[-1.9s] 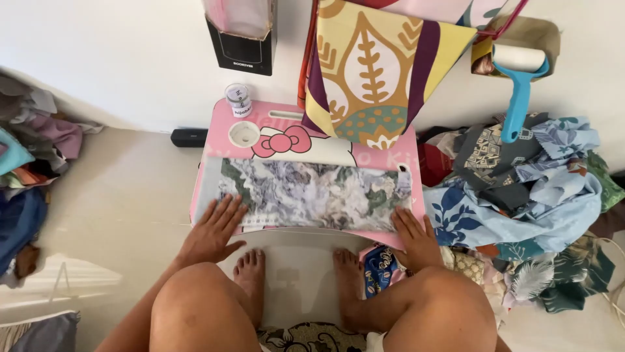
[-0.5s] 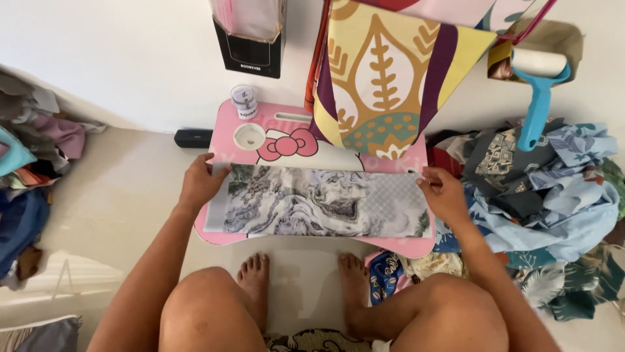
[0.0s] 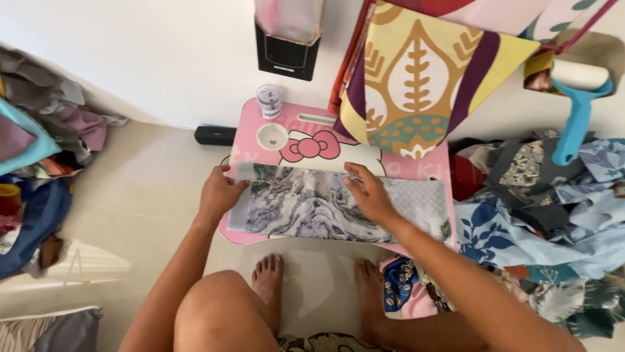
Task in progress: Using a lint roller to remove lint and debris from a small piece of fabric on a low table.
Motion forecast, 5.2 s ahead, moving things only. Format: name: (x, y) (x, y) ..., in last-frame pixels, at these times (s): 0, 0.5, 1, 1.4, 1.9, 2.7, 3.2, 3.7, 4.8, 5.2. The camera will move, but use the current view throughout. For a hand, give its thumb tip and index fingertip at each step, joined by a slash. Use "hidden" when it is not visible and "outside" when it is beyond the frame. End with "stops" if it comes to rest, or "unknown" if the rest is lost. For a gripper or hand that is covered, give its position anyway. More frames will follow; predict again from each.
grey marble-patterned fabric: (334, 203) (333, 201) (371, 198) (375, 202) (370, 202) (371, 209) (367, 208) (367, 209) (369, 210) (373, 209)
left hand: (249, 183)/(228, 170) (244, 173)/(232, 162) (347, 136)/(328, 103) (415, 184)/(405, 152) (359, 153)/(366, 146) (338, 175)/(346, 167) (329, 179)/(335, 166) (333, 180)/(335, 166) stops
right hand: (345, 179)/(345, 163) (311, 174)/(322, 156) (358, 162)/(338, 152) (399, 176)/(375, 165) (430, 192)/(403, 179) (429, 201)/(413, 200) (409, 209)/(413, 204) (412, 213)/(417, 209) (415, 217)/(414, 198) (421, 214)/(422, 192)

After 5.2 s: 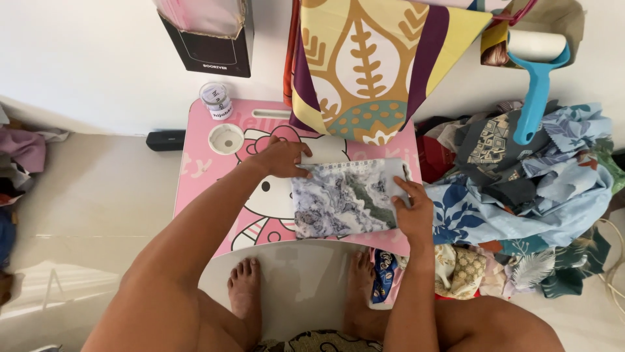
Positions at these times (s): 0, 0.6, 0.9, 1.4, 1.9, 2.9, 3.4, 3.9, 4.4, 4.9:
grey marble-patterned fabric: (347, 198) (334, 185) (336, 181) (338, 181) (339, 179) (338, 184) (338, 184) (337, 189) (328, 197) (367, 211)
left hand: (307, 175)/(308, 157) (299, 158)/(300, 132) (312, 189)/(306, 163) (309, 191)/(298, 159) (303, 203)/(296, 168) (302, 209)/(296, 168) (299, 210)/(299, 177) (286, 198)/(295, 176) (299, 198)/(304, 192) (335, 149)/(331, 140)
right hand: (396, 198)/(395, 176) (379, 193)/(382, 172) (384, 191)/(382, 171) (386, 191)/(384, 169) (390, 184)/(387, 161) (317, 175)/(328, 155) (349, 173)/(369, 150) (289, 243)/(285, 199) (346, 191)/(341, 205) (430, 146)/(424, 181)

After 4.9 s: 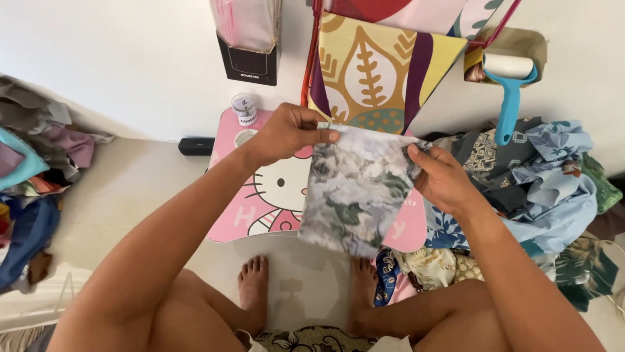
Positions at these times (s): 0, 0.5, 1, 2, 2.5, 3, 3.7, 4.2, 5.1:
grey marble-patterned fabric: (359, 188) (352, 166) (325, 181) (325, 187) stops
blue lint roller: (510, 87) (510, 87) (510, 87) (510, 87) (510, 87) (510, 87) (368, 147) (347, 189) (363, 161)
left hand: (336, 139)/(333, 133) (296, 146)/(306, 140) (296, 203)/(295, 178) (304, 209)/(292, 173) (298, 205)/(291, 171) (287, 211)/(280, 187) (279, 216)/(290, 208) (277, 213)/(285, 208) (281, 208)/(280, 178)
right hand: (410, 136)/(406, 164) (347, 210)/(334, 193) (374, 183)/(370, 171) (333, 186)/(336, 162) (385, 166)/(381, 142) (499, 108)/(540, 88) (391, 158)/(384, 139) (363, 189)/(356, 182) (374, 162)/(372, 157)

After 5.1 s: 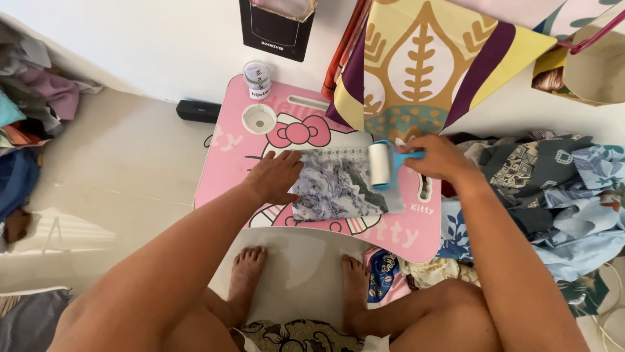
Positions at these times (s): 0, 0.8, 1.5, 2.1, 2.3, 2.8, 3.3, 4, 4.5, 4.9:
blue lint roller: (394, 160) (392, 177) (389, 193) (330, 159) (382, 155) (320, 168) (392, 169) (411, 187) (329, 158) (403, 157)
left hand: (294, 199)/(297, 165) (301, 211)/(299, 160) stops
right hand: (408, 164)/(405, 157) (405, 182)/(401, 173) (405, 196)/(401, 187) (343, 161)/(339, 153) (394, 157)/(397, 150) (335, 167)/(330, 162) (406, 173)/(405, 165) (426, 189)/(424, 182) (345, 159)/(339, 151) (414, 157)/(416, 152)

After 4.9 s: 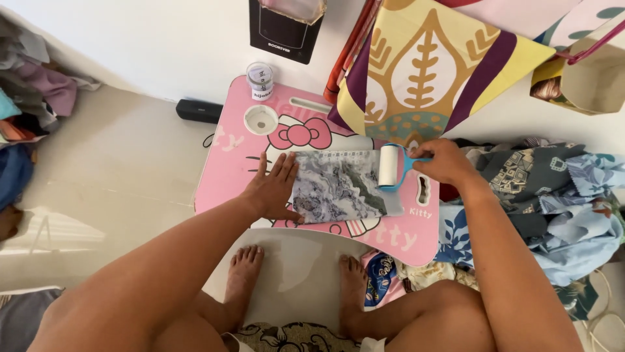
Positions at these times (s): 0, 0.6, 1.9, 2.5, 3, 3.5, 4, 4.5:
blue lint roller: (402, 164) (368, 180) (329, 162) (398, 164) (363, 179) (348, 193) (409, 190) (335, 165)
left hand: (302, 220)/(295, 166) (300, 220)/(295, 167) (296, 196)/(299, 166) (298, 199)/(301, 170) (291, 203)/(291, 185) (293, 212)/(299, 203) (294, 202)/(296, 196) (292, 198)/(293, 165)
right hand: (413, 165)/(415, 160) (386, 181)/(380, 174) (343, 163)/(336, 156) (413, 167)/(409, 159) (381, 182)/(374, 172) (366, 196)/(356, 184) (426, 193)/(421, 185) (349, 166)/(343, 157)

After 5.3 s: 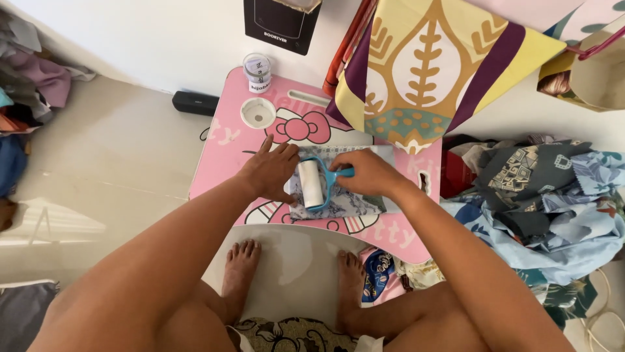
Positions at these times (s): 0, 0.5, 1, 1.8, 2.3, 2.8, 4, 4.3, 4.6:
grey marble-patterned fabric: (344, 184) (344, 184) (344, 184) (344, 184) (344, 184) (344, 184) (349, 195) (343, 192) (344, 191)
blue lint roller: (324, 180) (388, 173) (402, 185) (357, 160) (372, 165) (395, 182) (591, 109) stops
left hand: (293, 203)/(293, 159) (298, 209)/(298, 164) (298, 211)/(299, 162) (293, 194)/(299, 177) (290, 196)/(292, 185) (288, 193)/(293, 180) (293, 167)/(295, 147) (290, 168)/(286, 157) (289, 168)/(289, 163)
right hand: (340, 178)/(330, 172) (406, 177)/(400, 168) (419, 189)/(414, 180) (371, 162)/(365, 154) (391, 169)/(385, 158) (411, 187)/(407, 179) (594, 140)/outside (442, 166)/(438, 144) (366, 156)/(354, 135)

